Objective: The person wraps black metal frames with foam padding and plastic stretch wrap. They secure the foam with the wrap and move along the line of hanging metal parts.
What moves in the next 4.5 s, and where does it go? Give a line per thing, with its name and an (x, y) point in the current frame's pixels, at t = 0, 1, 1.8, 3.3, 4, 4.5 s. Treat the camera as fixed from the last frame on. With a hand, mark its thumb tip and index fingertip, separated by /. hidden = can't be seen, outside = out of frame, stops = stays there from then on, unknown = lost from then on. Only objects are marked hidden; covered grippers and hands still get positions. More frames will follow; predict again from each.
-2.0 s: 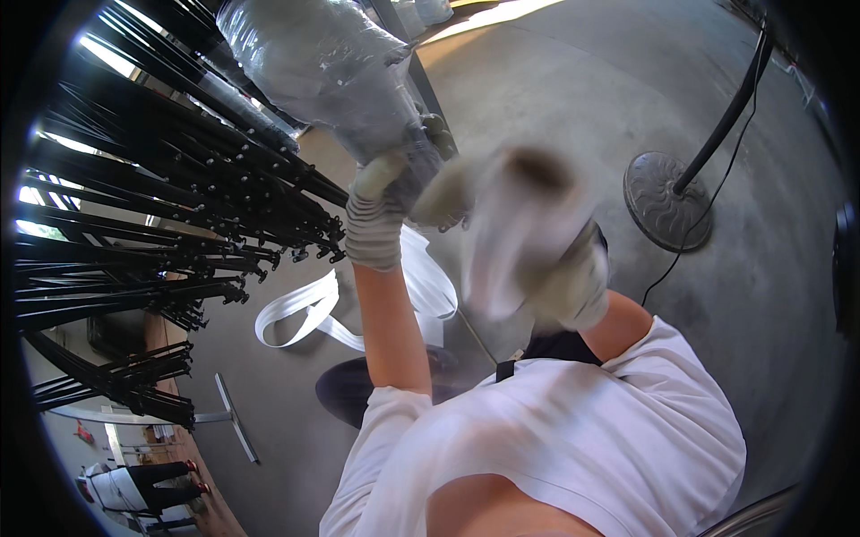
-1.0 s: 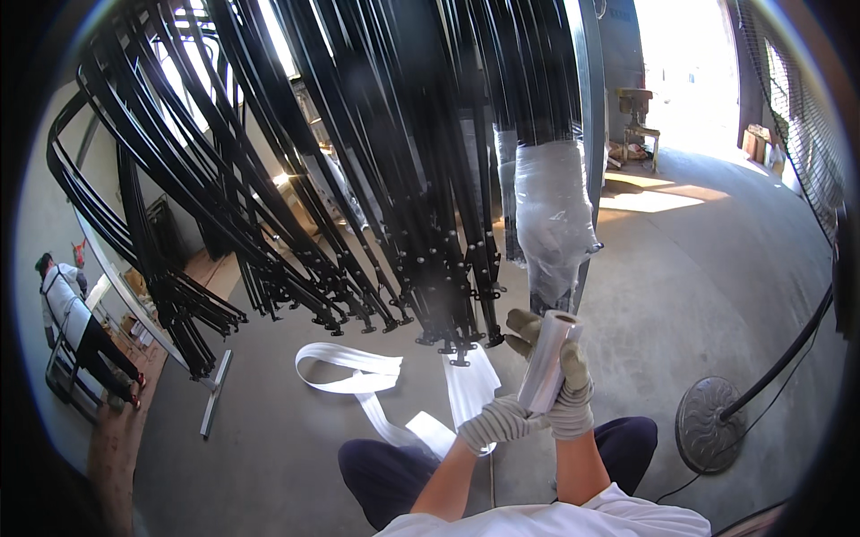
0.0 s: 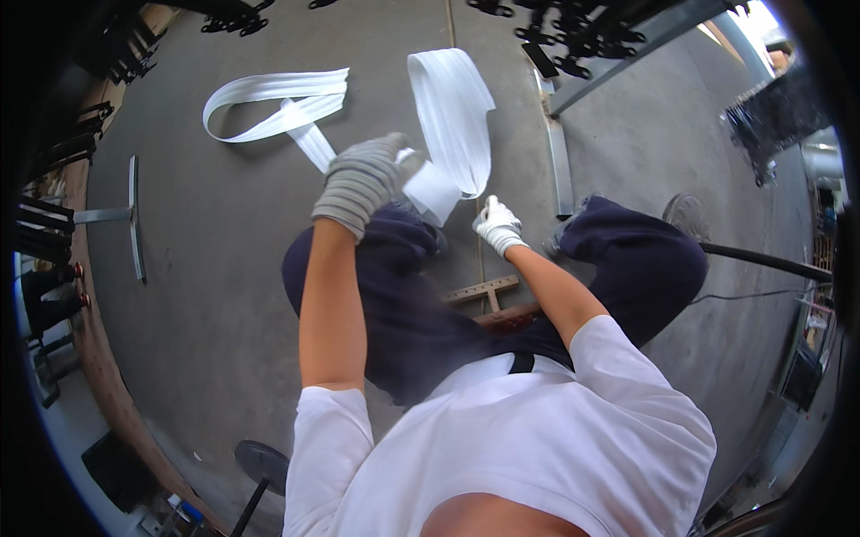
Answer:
roll of clear stretch wrap: (481, 208) (509, 226) stops
long white foam strip: (273, 91) (273, 91) (241, 96) hidden hidden hidden
left hand: (418, 156)/(396, 145) (428, 153)/(405, 136) (320, 160)/(299, 146) unknown
right hand: (487, 217)/(491, 207) (407, 195)/(418, 171) (311, 133)/(314, 120) unknown

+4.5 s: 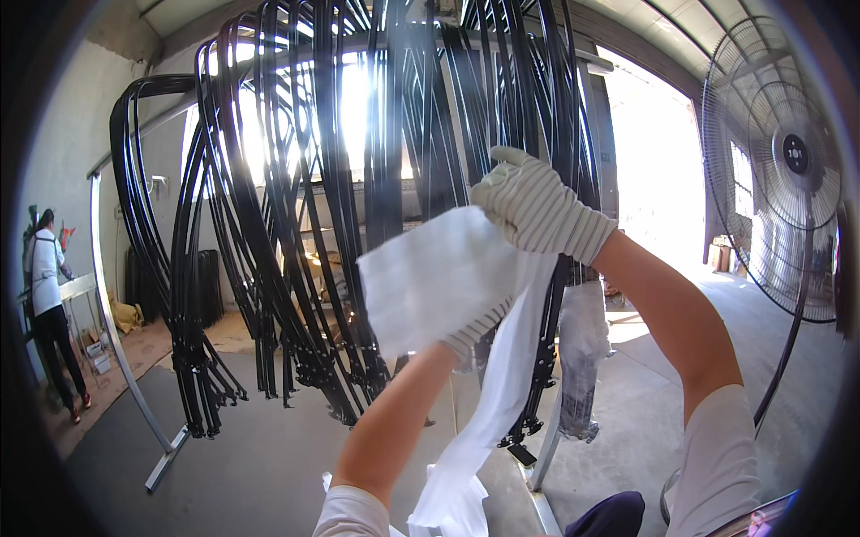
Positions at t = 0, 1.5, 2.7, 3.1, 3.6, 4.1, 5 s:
long white foam strip: (450, 279) (510, 346) (532, 457) (528, 467) (537, 497) (539, 480) (508, 465)
bundle of black metal frames: (517, 134) (520, 271) (496, 347) (493, 365) (472, 383) (491, 381) (488, 372)
left hand: (501, 253)/(466, 222) (489, 317)/(488, 307) (490, 364)/(498, 353) (466, 360)/(483, 359) (495, 420)/(492, 390) (455, 408)/(479, 397) (457, 412)/(461, 398)
right hand: (496, 200)/(494, 204) (557, 315)/(571, 288) (545, 369)/(522, 347) (546, 393)/(523, 366) (556, 420)/(517, 382) (562, 415)/(535, 387) (539, 422)/(535, 397)

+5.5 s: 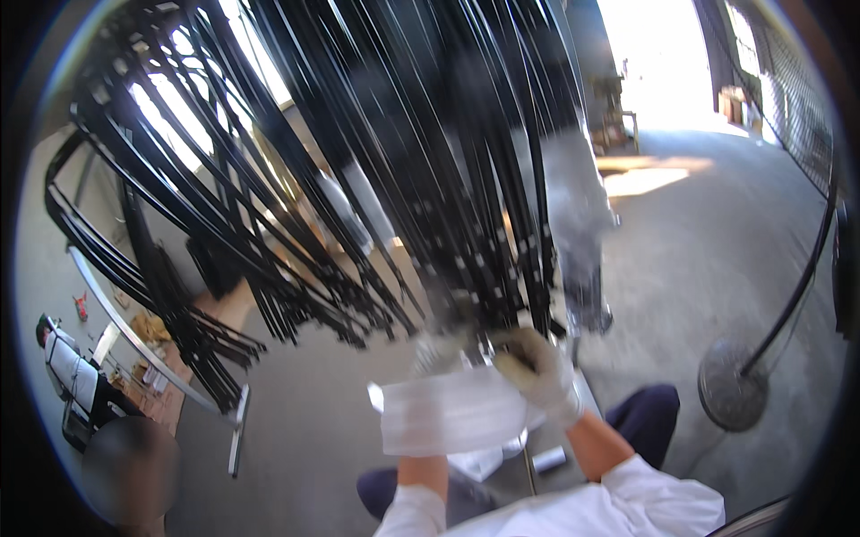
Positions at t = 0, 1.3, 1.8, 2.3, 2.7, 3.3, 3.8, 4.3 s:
long white foam strip: (454, 409) (534, 382) (544, 371) (517, 370) (529, 411) (500, 424) (555, 474) (466, 396)
bundle of black metal frames: (490, 268) (525, 243) (523, 240) (511, 245) (503, 269) (501, 286) (489, 291) (477, 286)
left hand: (460, 329)/(456, 311) (530, 310)/(518, 286) (484, 274)/(503, 266) (491, 276)/(490, 263) (514, 303)/(504, 292) (495, 312)/(497, 306) (478, 340)/(483, 322) (459, 367)/(468, 341)
right hand: (502, 361)/(497, 338) (554, 305)/(547, 297) (575, 279)/(559, 272) (546, 291)/(537, 270) (523, 352)/(526, 338) (514, 352)/(515, 340) (547, 468)/(532, 449) (489, 351)/(483, 345)

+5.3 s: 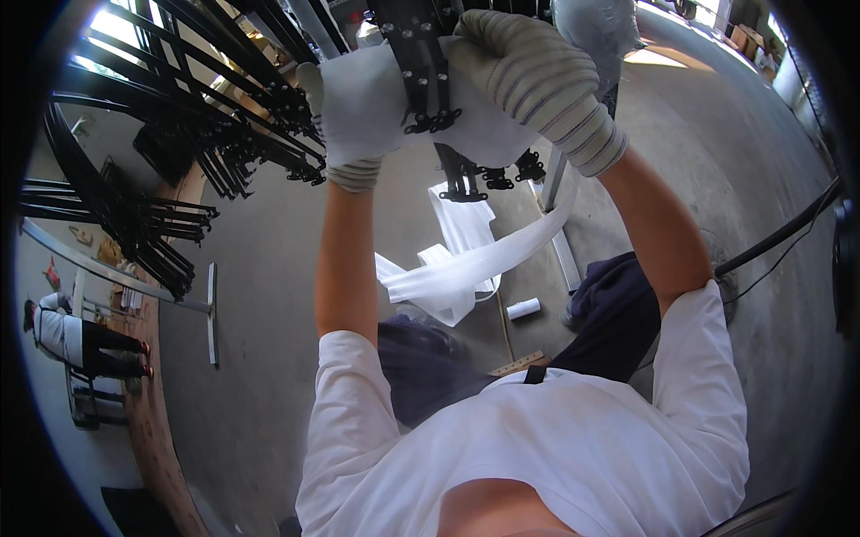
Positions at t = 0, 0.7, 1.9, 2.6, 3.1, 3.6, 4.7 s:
long white foam strip: (390, 105) (456, 107) (494, 95) (512, 99) (494, 97) (487, 96) (484, 94)
bundle of black metal frames: (419, 47) (479, 6) outside outside outside outside outside
bundle of black metal frames: hidden outside outside (173, 116) (213, 97) (254, 85) (254, 85)
left hand: (344, 78)/(396, 35) (386, 90)/(407, 72) outside (172, 45)/(173, 57) (204, 50)/(190, 56) outside (429, 113)/(395, 71)
right hand: (446, 52)/(458, 43) outside/(457, 2) (463, 31)/(462, 19) (461, 27)/(467, 24) (435, 37)/(447, 37) (435, 41)/(442, 37) (432, 36)/(436, 30)

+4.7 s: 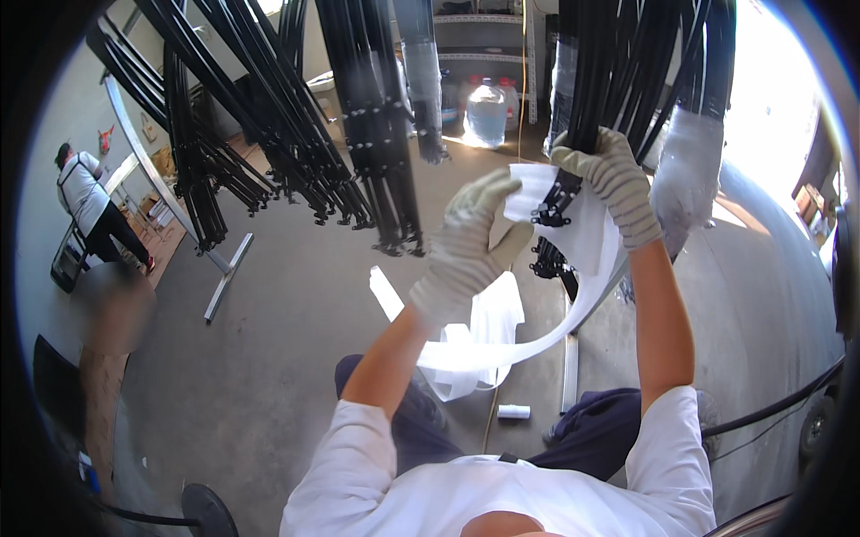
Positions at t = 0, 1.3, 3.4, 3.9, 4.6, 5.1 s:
long white foam strip: (571, 222) (573, 228) (564, 218) (568, 210) (508, 198) (524, 207)
bundle of black metal frames: (589, 121) (579, 141) (559, 155) (570, 151) stops
left hand: (524, 222)/(512, 173) (547, 149)/(546, 138) (516, 145)/(517, 133) (480, 113)/(486, 107) (408, 87)/(411, 85) (551, 166)/(559, 147)
right hand: (551, 152)/(556, 146) (593, 171)/(600, 150) (542, 124)/(568, 113) (556, 119)/(586, 125) (554, 194)/(569, 143) (572, 144)/(558, 145)

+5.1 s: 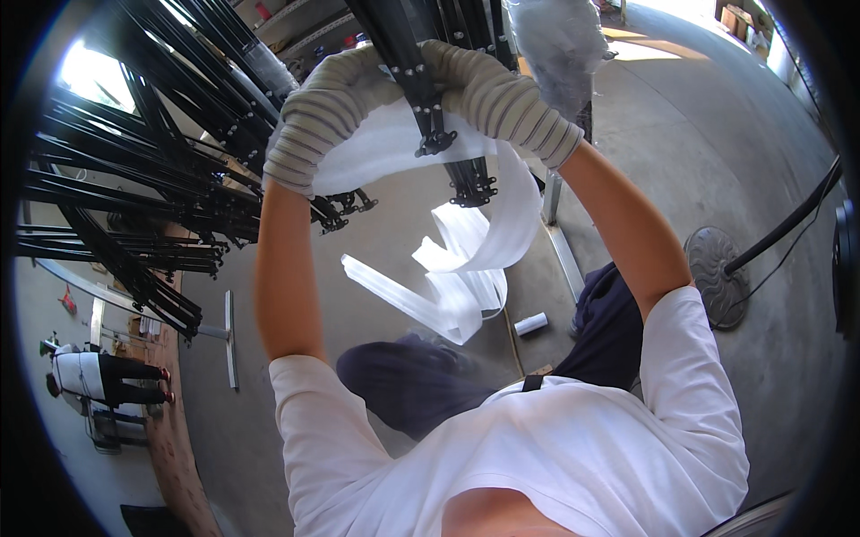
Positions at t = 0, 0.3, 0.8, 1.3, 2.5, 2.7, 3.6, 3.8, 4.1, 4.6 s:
long white foam strip: (403, 141) (409, 137) (478, 160) (479, 148) (454, 102) (475, 104) (410, 104) (415, 100) (405, 98) (390, 112)
bundle of black metal frames: (417, 67) (420, 66) (416, 66) (421, 24) (403, 37) (405, 38) (392, 41) (390, 34) (370, 41) (344, 42)
left hand: (404, 89)/(405, 66) (391, 78)/(400, 56) (386, 97)/(364, 89) (402, 96)/(397, 75) (420, 92)/(415, 89) (412, 85)/(413, 88) (398, 123)/(382, 103) (371, 99)/(374, 95) (354, 89)/(360, 87) (340, 99)/(333, 91)
right hand: (418, 57)/(406, 65) (437, 65)/(433, 58) (420, 78)/(423, 57) (415, 91)/(404, 60) (449, 192)/(412, 182) (432, 153)/(422, 131) (476, 123)/(434, 81) (483, 120)/(436, 74) (470, 115)/(437, 58) (403, 74)/(389, 48)

